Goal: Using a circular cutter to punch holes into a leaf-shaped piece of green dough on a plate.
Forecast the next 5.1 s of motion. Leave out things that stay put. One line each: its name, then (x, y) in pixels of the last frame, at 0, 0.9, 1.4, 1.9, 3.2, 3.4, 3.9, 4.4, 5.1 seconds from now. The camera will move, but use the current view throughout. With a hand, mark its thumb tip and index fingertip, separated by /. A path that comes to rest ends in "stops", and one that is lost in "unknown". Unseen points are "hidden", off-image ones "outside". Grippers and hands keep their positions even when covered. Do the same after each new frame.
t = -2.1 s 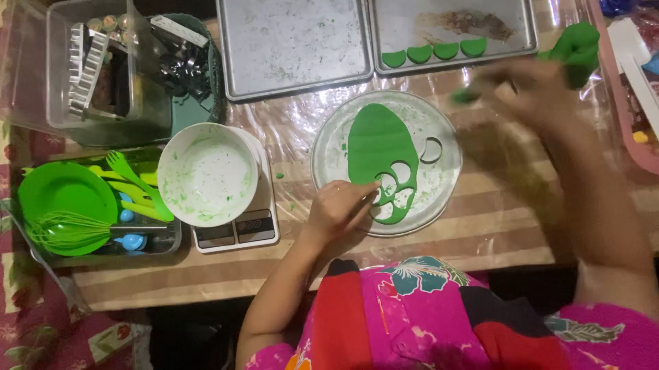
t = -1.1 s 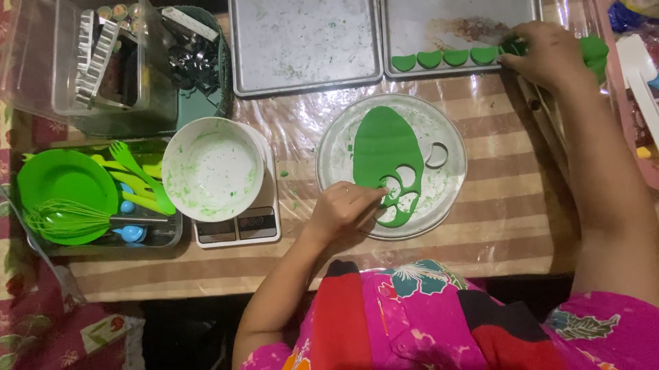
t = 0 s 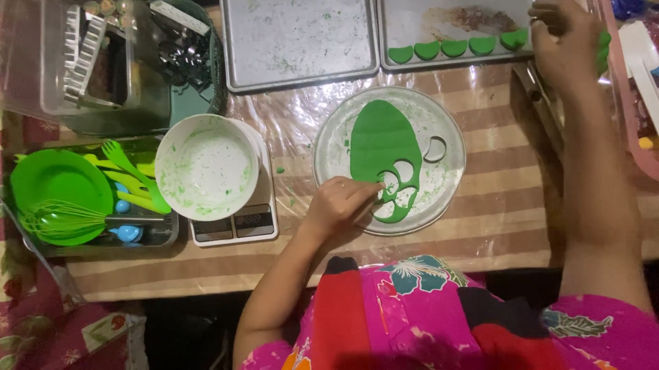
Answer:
small metal cookie cutter: (435, 149) (437, 148) (365, 167) stops
left hand: (377, 198)/(379, 189) (357, 177)/(362, 161) (346, 168)/(354, 154) (353, 172)/(351, 168) (358, 188)/(352, 161) (356, 188)/(353, 161) (357, 181)/(355, 161) (358, 182)/(355, 162) (359, 173)/(334, 133)
right hand: (540, 21)/(531, 10) (434, 160)/(432, 131) (373, 179)/(360, 160) (368, 178)/(369, 157) (367, 174)/(368, 166) (367, 173)/(368, 164) (366, 176)/(367, 165) (365, 174)/(369, 163) (363, 178)/(360, 155)

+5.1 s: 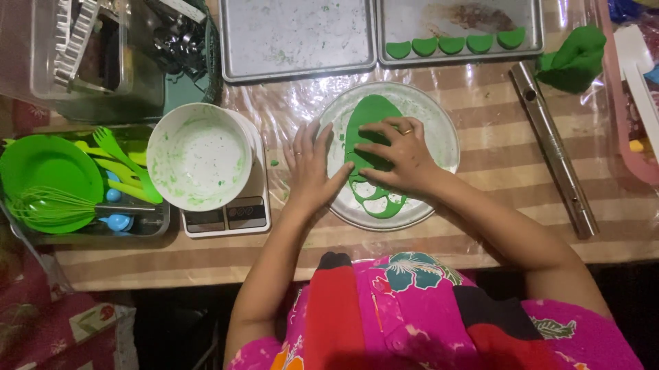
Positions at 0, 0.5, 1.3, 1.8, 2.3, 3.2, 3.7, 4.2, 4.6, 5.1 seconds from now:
left hand: (354, 167)/(331, 125) (355, 166)/(334, 128) (359, 172)/(356, 154) (359, 173)/(354, 154) (355, 168)/(349, 147) (354, 173)/(349, 155) (355, 173)/(350, 155) (350, 165)/(346, 157) (352, 166)/(348, 160) (353, 171)/(348, 155)

